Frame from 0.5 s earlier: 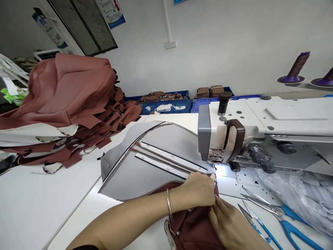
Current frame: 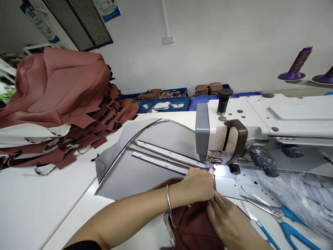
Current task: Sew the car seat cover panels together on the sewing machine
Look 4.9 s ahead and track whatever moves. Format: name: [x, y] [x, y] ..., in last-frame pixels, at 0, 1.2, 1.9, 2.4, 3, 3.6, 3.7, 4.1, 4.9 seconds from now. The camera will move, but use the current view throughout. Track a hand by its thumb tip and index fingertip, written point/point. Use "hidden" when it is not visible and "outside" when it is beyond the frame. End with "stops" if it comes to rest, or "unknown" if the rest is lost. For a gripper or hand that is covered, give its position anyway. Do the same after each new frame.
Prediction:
grey and maroon car seat cover: [159, 167] [159, 171] [160, 170] [159, 167] [161, 163] [163, 161] [162, 160] [163, 161] [161, 166]
left hand: [209, 187]/[209, 182] [210, 179]/[210, 181] [208, 178]/[211, 178] [210, 194]/[210, 193] [209, 184]/[210, 183] [209, 182]/[209, 185] [210, 180]/[210, 185] [210, 178]/[211, 182] [208, 181]/[205, 181]
right hand: [211, 214]/[204, 201] [208, 220]/[203, 203] [207, 212]/[201, 199] [211, 217]/[205, 208] [212, 213]/[213, 213] [213, 202]/[205, 191] [212, 200]/[204, 190] [212, 193]/[204, 183] [215, 200]/[210, 191]

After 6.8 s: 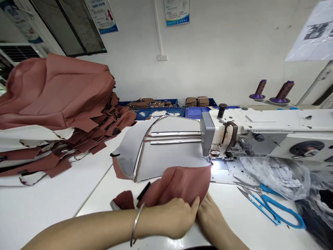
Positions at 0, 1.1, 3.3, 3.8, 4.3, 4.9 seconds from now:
grey and maroon car seat cover: [166, 158] [172, 159] [162, 192] [165, 191] [169, 187] [169, 194]
left hand: [183, 227]/[199, 202] [197, 166]/[199, 157] [211, 185]/[212, 176] [214, 200]/[214, 192] [215, 199]/[213, 181] [208, 202]/[208, 181]
right hand: [198, 206]/[195, 196] [221, 192]/[214, 190] [219, 188]/[210, 181] [220, 210]/[210, 198] [215, 207]/[206, 191] [217, 207]/[208, 192]

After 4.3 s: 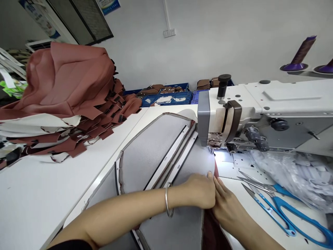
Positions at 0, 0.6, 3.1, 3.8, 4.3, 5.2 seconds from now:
grey and maroon car seat cover: [161, 177] [159, 184] [163, 177] [165, 171] [168, 163] [171, 156]
left hand: [209, 196]/[211, 175] [199, 198]/[204, 175] [207, 205]/[205, 181] [205, 202]/[210, 178] [209, 180]/[211, 164] [210, 201]/[214, 181]
right hand: [209, 202]/[200, 185] [212, 204]/[203, 186] outside/[196, 237] [197, 229]/[192, 226] [201, 210]/[193, 206] [203, 212]/[195, 199]

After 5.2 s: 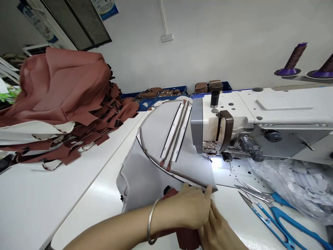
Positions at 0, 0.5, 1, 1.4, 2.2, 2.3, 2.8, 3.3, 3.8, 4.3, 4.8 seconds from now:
grey and maroon car seat cover: [166, 163] [166, 158] [168, 148] [167, 148] [168, 145] [167, 145] stops
right hand: [199, 224]/[191, 210] [203, 215]/[194, 201] [209, 196]/[201, 182] [199, 201]/[197, 188] [207, 196]/[199, 185] [207, 193]/[200, 182] [207, 191]/[203, 182] [209, 191]/[204, 183] [210, 191]/[204, 182] [209, 192]/[203, 183] [209, 190]/[203, 179]

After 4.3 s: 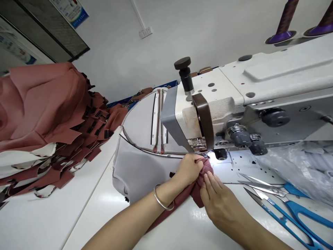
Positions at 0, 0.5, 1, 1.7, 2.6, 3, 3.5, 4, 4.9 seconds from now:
grey and maroon car seat cover: [155, 154] [154, 153] [155, 152] [154, 153] [155, 149] stops
left hand: [200, 164]/[205, 169] [202, 164]/[208, 166] [203, 161]/[206, 163] [202, 173]/[200, 165] [203, 166]/[203, 169] [203, 173]/[203, 171] [202, 163]/[200, 167] [202, 166]/[200, 167] [208, 169]/[204, 172]
right hand: [210, 196]/[202, 185] [209, 193]/[201, 182] [208, 190]/[201, 179] [198, 191]/[195, 184] [197, 195]/[196, 188] [202, 198]/[195, 188] [195, 194]/[196, 189] [195, 192]/[194, 188] [202, 188]/[193, 179]

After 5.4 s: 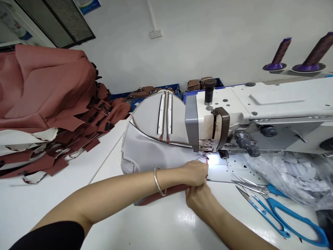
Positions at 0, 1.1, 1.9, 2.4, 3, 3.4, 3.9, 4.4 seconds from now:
grey and maroon car seat cover: [161, 146] [159, 147] [157, 147] [157, 145] [158, 141] [158, 140] stops
left hand: [202, 177]/[203, 179] [202, 173]/[206, 174] [201, 168]/[204, 171] [203, 170]/[202, 170] [201, 164]/[199, 166] [200, 161]/[198, 163] [199, 157]/[198, 160] [199, 161]/[199, 161]
right hand: [194, 191]/[190, 188] [202, 183]/[195, 174] [202, 183]/[197, 183] [205, 182]/[200, 183] [209, 174]/[201, 168] [209, 172]/[201, 164] [210, 174]/[202, 165] [210, 176]/[201, 167]

